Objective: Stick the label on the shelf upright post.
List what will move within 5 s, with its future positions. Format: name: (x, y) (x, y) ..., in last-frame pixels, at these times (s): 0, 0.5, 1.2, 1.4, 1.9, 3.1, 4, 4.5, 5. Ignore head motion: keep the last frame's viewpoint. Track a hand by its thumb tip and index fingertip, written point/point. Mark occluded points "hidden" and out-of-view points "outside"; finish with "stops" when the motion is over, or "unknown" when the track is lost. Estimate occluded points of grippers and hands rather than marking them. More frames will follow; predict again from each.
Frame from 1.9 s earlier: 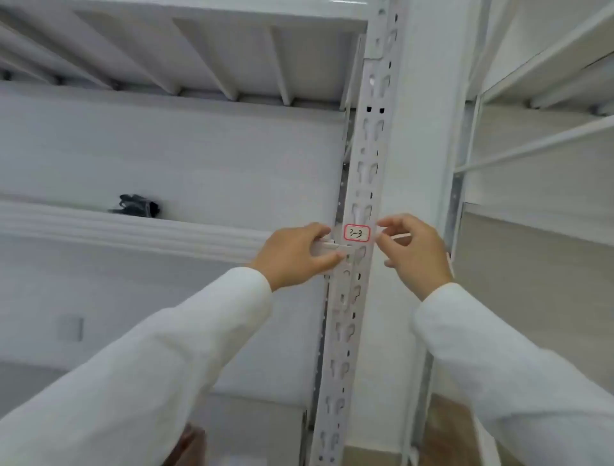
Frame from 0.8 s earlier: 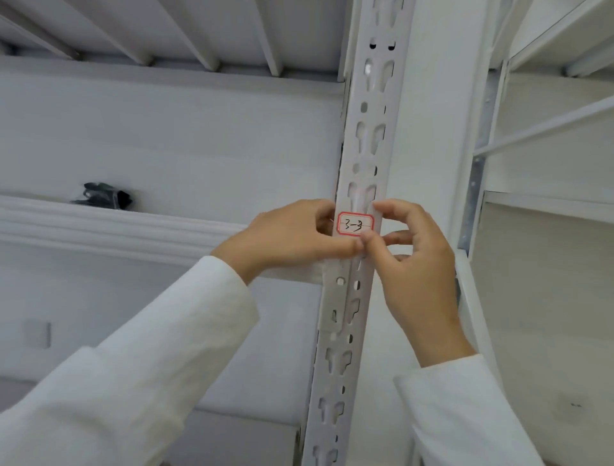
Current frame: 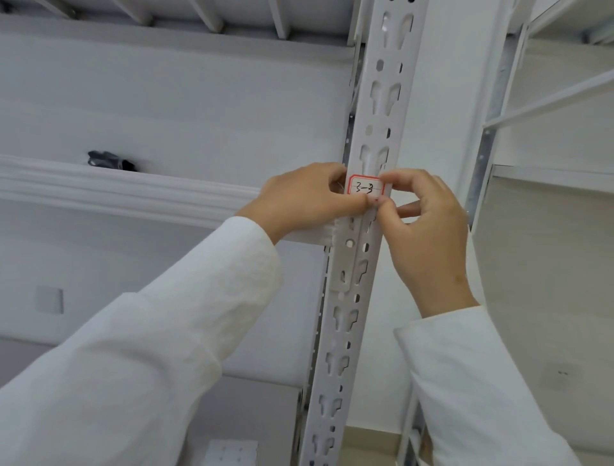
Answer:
left hand: (375, 195)/(349, 198) (378, 192)/(350, 198) (376, 189)/(336, 199) (374, 189)/(335, 201) (376, 189)/(341, 198) (374, 192)/(343, 199) (374, 193)/(347, 195) (378, 191)/(343, 200) (377, 192)/(342, 201)
right hand: (381, 193)/(377, 176) (378, 192)/(376, 174) (380, 190)/(379, 174) (382, 189)/(379, 176) (377, 189)/(380, 183) (386, 185)/(389, 170) (393, 188)/(390, 170) (381, 190)/(376, 173) (382, 190)/(377, 175)

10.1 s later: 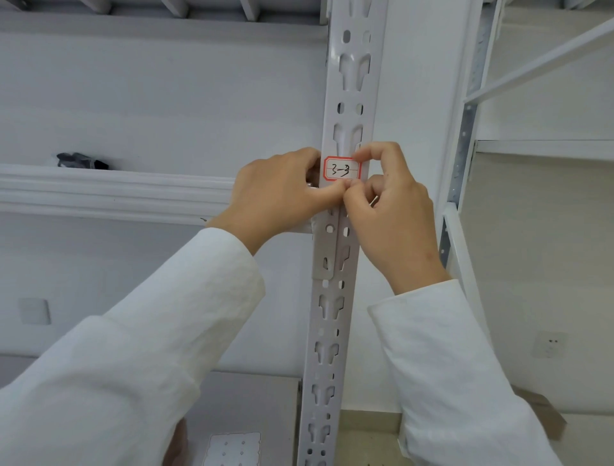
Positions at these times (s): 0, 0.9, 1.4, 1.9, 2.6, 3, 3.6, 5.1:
left hand: (351, 172)/(314, 184) (351, 171)/(313, 184) (353, 173)/(315, 183) (348, 186)/(327, 178) (340, 197)/(315, 186) (337, 196)/(314, 185) (336, 196)/(316, 183) (339, 199)/(320, 178)
right hand: (352, 178)/(352, 155) (352, 181)/(344, 174) (364, 163)/(363, 156) (332, 133)/(372, 87) (328, 156)/(332, 96) (331, 163)/(330, 141) (335, 166)/(327, 131) (329, 168)/(325, 118)

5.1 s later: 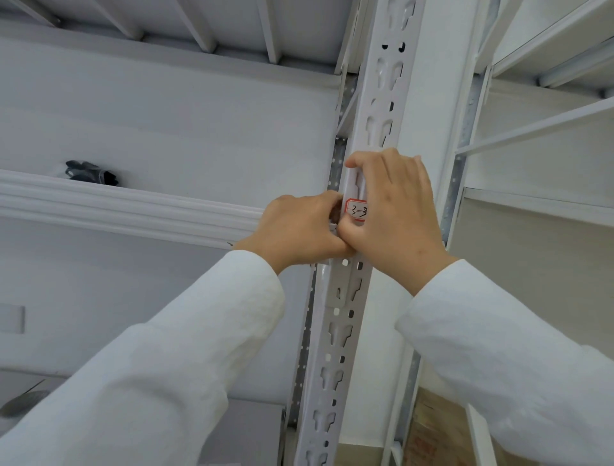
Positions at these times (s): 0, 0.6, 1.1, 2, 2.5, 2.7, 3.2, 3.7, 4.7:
right hand: (351, 209)/(350, 167) (350, 212)/(351, 168) (359, 206)/(353, 170) (356, 214)/(353, 172) (354, 211)/(349, 171) (361, 203)/(351, 172) (355, 215)/(350, 176) (365, 205)/(355, 183) (357, 210)/(352, 187)

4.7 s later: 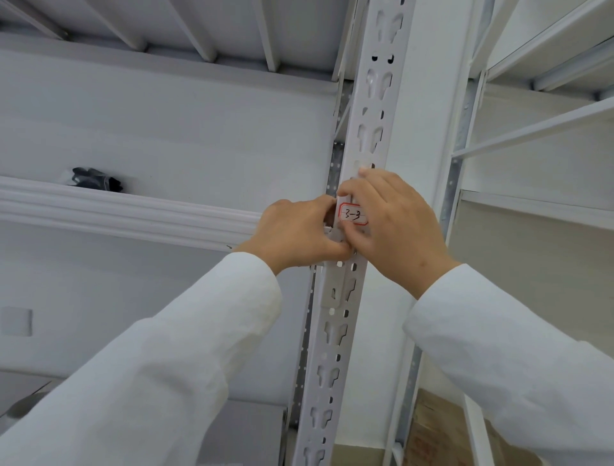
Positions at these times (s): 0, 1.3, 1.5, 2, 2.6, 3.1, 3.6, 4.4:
right hand: (350, 214)/(345, 192) (352, 210)/(345, 195) (354, 209)/(345, 194) (348, 210)/(342, 192) (344, 210)/(346, 219) (347, 209)/(353, 220) (343, 215)/(354, 208) (345, 211)/(351, 219)

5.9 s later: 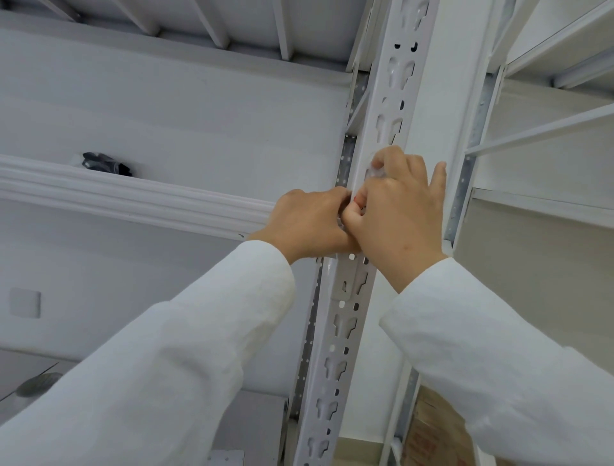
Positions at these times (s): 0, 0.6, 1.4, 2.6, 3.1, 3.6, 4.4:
right hand: (360, 203)/(361, 208) (360, 201)/(366, 209) (355, 199)/(369, 203) (359, 194)/(370, 202) (369, 202)/(373, 211) (367, 198)/(363, 196) (366, 198)/(370, 196)

